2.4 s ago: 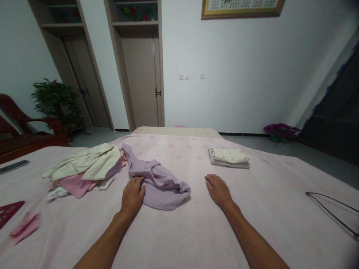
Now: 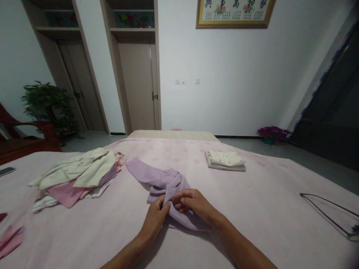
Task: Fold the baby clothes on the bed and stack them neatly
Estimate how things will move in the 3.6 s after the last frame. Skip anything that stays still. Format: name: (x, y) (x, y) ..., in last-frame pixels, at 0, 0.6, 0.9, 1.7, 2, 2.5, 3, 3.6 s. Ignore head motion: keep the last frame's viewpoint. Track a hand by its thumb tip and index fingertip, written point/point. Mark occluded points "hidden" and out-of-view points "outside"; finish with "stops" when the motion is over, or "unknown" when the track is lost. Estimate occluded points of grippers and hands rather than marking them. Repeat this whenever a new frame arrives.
lavender long-sleeved baby shirt: (173, 194) (174, 198) (183, 190) (180, 172) (186, 179) (201, 189) (179, 203) (180, 206)
left hand: (173, 204)/(176, 198) (177, 226)/(182, 225) (169, 205)/(172, 208) (156, 165)/(154, 162) (146, 162)/(145, 165) (128, 110)/(128, 116) (152, 156)/(150, 158) (172, 184)/(171, 175)
right hand: (181, 199)/(175, 197) (173, 175)/(173, 175) (214, 165)/(213, 158) (240, 155)/(236, 153) (242, 155)/(240, 157) (263, 122)/(263, 126) (209, 160)/(211, 162) (227, 179)/(231, 182)

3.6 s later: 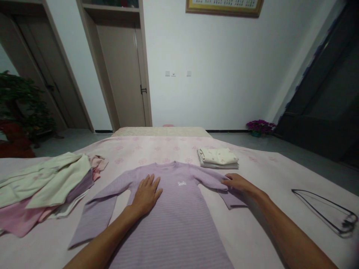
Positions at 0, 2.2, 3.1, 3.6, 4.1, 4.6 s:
lavender long-sleeved baby shirt: (170, 214) (174, 207) (172, 210) (171, 212) (165, 207) (164, 210)
left hand: (161, 190)/(159, 179) (161, 188)/(160, 178) (160, 188)/(160, 179) (164, 189)/(166, 185) (208, 219)/(209, 217) (225, 261)/(225, 221)
right hand: (221, 181)/(225, 183) (222, 155)/(223, 150) (240, 175)/(244, 175) (242, 169)/(245, 170) (243, 171)/(245, 169) (223, 170)/(221, 167)

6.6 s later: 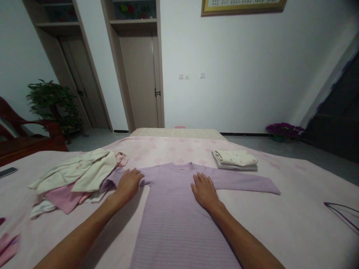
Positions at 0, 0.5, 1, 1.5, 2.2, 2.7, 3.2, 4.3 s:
lavender long-sleeved baby shirt: (177, 211) (182, 216) (182, 216) (182, 216) (197, 234) (185, 219) (177, 218) hidden
left hand: (137, 181)/(144, 179) (172, 178)/(168, 170) (174, 198)/(172, 184) (169, 225)/(172, 205) (197, 240)/(203, 233) (218, 236)/(218, 212) (211, 254)/(214, 229) unknown
right hand: (193, 185)/(194, 176) (188, 173)/(192, 166) (187, 187)/(192, 177) (207, 198)/(208, 187) (243, 255)/(246, 255) outside (198, 186)/(198, 179) (190, 191)/(190, 182)

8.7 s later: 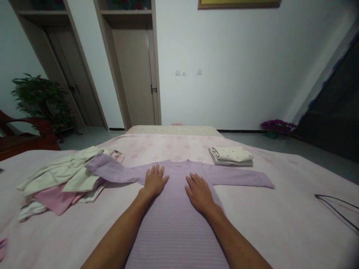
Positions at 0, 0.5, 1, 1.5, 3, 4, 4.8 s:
lavender long-sleeved baby shirt: (176, 211) (176, 211) (176, 211) (175, 216) (177, 219) (190, 216) (187, 226)
left hand: (168, 175)/(164, 167) (163, 174)/(158, 166) (139, 175)/(138, 171) (97, 164)/(93, 157) (138, 236)/(143, 207) (167, 201)/(168, 186) (164, 168)/(164, 160)
right hand: (187, 186)/(187, 177) (195, 183)/(198, 174) (195, 183)/(198, 174) (196, 184)/(198, 175) (198, 174)/(199, 168) (208, 169)/(208, 161) (176, 209)/(165, 207)

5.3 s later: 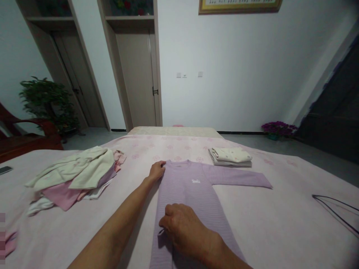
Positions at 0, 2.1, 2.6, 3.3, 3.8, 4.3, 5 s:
lavender long-sleeved baby shirt: (188, 200) hidden (193, 214) (181, 214) (182, 216) (183, 219) (189, 222)
left hand: (164, 169)/(166, 163) (188, 191)/(187, 180) (171, 171)/(173, 168) (144, 164)/(145, 161) (159, 152)/(159, 152) (176, 193)/(180, 193) (188, 189)/(194, 186)

